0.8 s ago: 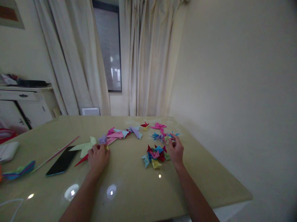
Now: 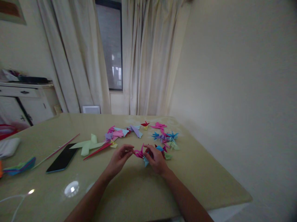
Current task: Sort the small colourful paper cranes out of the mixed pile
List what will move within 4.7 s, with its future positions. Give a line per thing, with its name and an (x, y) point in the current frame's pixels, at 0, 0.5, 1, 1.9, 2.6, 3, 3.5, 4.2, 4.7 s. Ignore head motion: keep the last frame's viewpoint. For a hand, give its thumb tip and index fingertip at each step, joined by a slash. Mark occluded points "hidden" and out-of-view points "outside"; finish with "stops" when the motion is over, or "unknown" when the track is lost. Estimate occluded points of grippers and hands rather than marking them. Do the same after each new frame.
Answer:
magenta paper crane: (138, 154) (160, 139) (164, 135) stops
red paper plane: (98, 150) (92, 154) (125, 143) (152, 174) (152, 180) stops
small yellow origami: (114, 146) (114, 146) (114, 146) (117, 148) (126, 154) (158, 143) (163, 150) (165, 160) (165, 160)
left hand: (132, 151)/(133, 148) (113, 144)/(113, 141) (121, 146)/(124, 147) (117, 150)/(117, 149) (129, 154)/(129, 154) (145, 163)/(144, 147) (160, 161)/(160, 146) (133, 135)/(129, 125) (141, 131)/(138, 128)
right hand: (144, 153)/(143, 146) (161, 140)/(159, 139) (152, 146)/(151, 141) (157, 169)/(157, 168) (130, 155)/(126, 149) (161, 141)/(159, 144) (166, 144)/(163, 148) (162, 143)/(161, 145) (163, 146)/(164, 144)

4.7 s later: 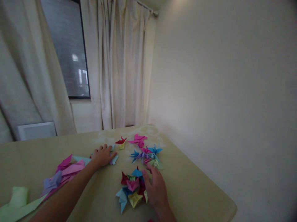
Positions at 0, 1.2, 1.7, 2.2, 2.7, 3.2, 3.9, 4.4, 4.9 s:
light blue paper plane: (113, 150) (101, 190) (120, 207) outside outside outside outside stops
lavender paper plane: (110, 160) outside outside outside (72, 212) outside outside stops
small purple paper crane: hidden hidden hidden hidden hidden (65, 213) (77, 201) (98, 202) (144, 157)
left hand: (115, 152)/(111, 148) (95, 188)/(95, 186) (115, 210)/(126, 207) (111, 200)/(116, 206) (71, 203)/(89, 190) outside/(145, 202) (86, 198)/(87, 187) (100, 201)/(102, 182) (69, 207)/(68, 198)
right hand: (144, 171)/(145, 167) (122, 199)/(124, 181) (122, 205)/(121, 208) outside outside/(139, 211) outside outside/(147, 217) (100, 202)/(98, 190) (144, 159)/(146, 148)

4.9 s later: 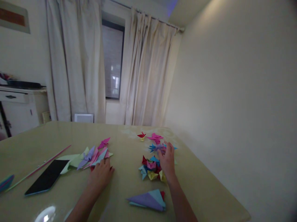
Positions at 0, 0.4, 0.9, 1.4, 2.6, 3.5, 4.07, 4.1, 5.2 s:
small red origami: (117, 169) (122, 168) (137, 164) (145, 162) (145, 162) (145, 162) (145, 162) (145, 162) hidden
light blue paper plane: (100, 157) (100, 157) (100, 157) (108, 159) (145, 205) (139, 204) stops
pink paper plane: hidden hidden hidden (104, 151) (101, 155) (141, 161) (141, 207) (141, 207) (143, 221)
small red origami: (96, 169) (96, 169) (96, 169) (96, 169) (96, 169) (96, 169) hidden hidden (143, 155)
left hand: (110, 167)/(109, 162) (124, 165)/(124, 167) (125, 158)/(125, 158) (102, 160)/(103, 160) (101, 160)/(100, 161) (136, 171)/(138, 167) (105, 167)/(104, 167) (105, 167)/(104, 166) (107, 152)/(107, 150)
right hand: (161, 149)/(163, 142) (141, 162)/(140, 161) (141, 161)/(140, 162) (152, 154)/(151, 154) (142, 192)/(141, 186) (141, 159)/(137, 162) (147, 206)/(145, 199) (147, 203)/(145, 196) (145, 158)/(144, 157)

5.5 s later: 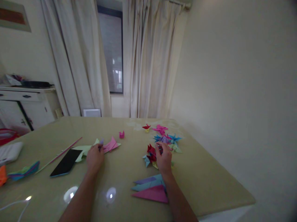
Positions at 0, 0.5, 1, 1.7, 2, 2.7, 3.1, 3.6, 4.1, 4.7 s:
lavender paper crane: (100, 146) (140, 163) (160, 138) (165, 142) stops
pink paper plane: (111, 144) (111, 144) (112, 142) (121, 138) (139, 151) (146, 194) stops
pink paper plane: hidden hidden hidden (108, 147) (108, 147) (115, 147) (122, 143) (145, 154) (148, 188) (148, 188)
left hand: (102, 146)/(102, 145) (140, 155)/(140, 155) (119, 145)/(120, 143) (117, 144)/(119, 144) (142, 159)/(145, 159) (111, 149)/(111, 149) (119, 148)/(119, 144) (135, 154)/(138, 149) (108, 149)/(106, 148) (94, 151)/(98, 149)
right hand: (157, 144)/(156, 143) (142, 154)/(141, 155) (158, 144)/(161, 139) (144, 151)/(143, 149) (142, 153)/(141, 149) (151, 186)/(152, 182) (134, 158)/(136, 153) (147, 151)/(148, 154) (156, 185)/(157, 178) (158, 181)/(157, 181)

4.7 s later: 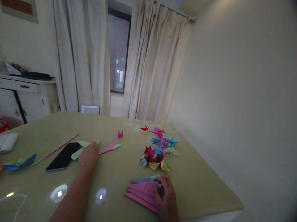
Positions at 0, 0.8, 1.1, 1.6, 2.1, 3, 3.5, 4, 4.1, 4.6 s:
pale green paper pinwheel: (85, 148) (150, 125) (160, 124) (159, 128) stops
red paper crane: (145, 128) (145, 128) (145, 128) (137, 132) (134, 127) (167, 138) stops
small yellow origami: (145, 133) (145, 133) (145, 133) (145, 133) (145, 133) (128, 154) (143, 151) (160, 148) stops
pink paper plane: (108, 148) (108, 148) (108, 148) (113, 146) (105, 150) (111, 146) (124, 144) (139, 153) (139, 153) (143, 147)
pale green paper plane: (117, 146) (117, 146) (117, 146) (116, 148) (116, 147) (115, 145) (129, 138) (142, 145) (140, 143) (131, 136)
pink paper plane: hidden (110, 144) (110, 144) (113, 144) (111, 146) (113, 143) (124, 138) (137, 145) (136, 144) (126, 140)
left hand: (92, 148)/(96, 146) (128, 150)/(133, 144) (125, 150)/(129, 144) (111, 151)/(108, 146) (122, 151)/(120, 144) (107, 148)/(107, 148) (122, 143)/(121, 144) (134, 150)/(135, 149) (133, 149)/(134, 148) (124, 143)/(125, 144)
right hand: (154, 181)/(152, 182) (153, 127)/(156, 126) (161, 122)/(164, 121) (138, 135)/(138, 134) (133, 129)/(132, 128) (133, 152)/(132, 152) (153, 146)/(153, 144) (140, 152)/(142, 147) (141, 151)/(142, 147) (151, 148)/(146, 149)

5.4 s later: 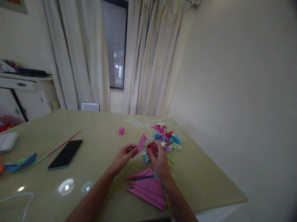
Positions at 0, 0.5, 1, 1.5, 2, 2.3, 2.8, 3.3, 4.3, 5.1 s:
pale green paper plane: (148, 144) (147, 148) (146, 151) (145, 151) (143, 154) (144, 152) (148, 150) (151, 174) (155, 168) hidden
pink paper plane: (141, 145) (142, 146) (142, 148) (140, 150) (139, 152) (139, 151) (115, 138) (126, 145) (150, 173) (158, 183)
left hand: (138, 147)/(138, 148) (138, 146)/(137, 150) (139, 149)/(138, 151) (139, 150)/(139, 151) (139, 149)/(139, 152) (139, 149)/(139, 152) (115, 133)/(115, 137) (128, 139)/(135, 144) (146, 175)/(146, 171) (153, 196)/(152, 171)
right hand: (148, 152)/(149, 144) (151, 148)/(149, 150) (151, 150)/(147, 153) (148, 152)/(146, 156) (146, 154)/(143, 159) (147, 154)/(143, 160) (156, 154)/(154, 163) (159, 174)/(164, 181) (155, 172)/(157, 165) (174, 168)/(168, 168)

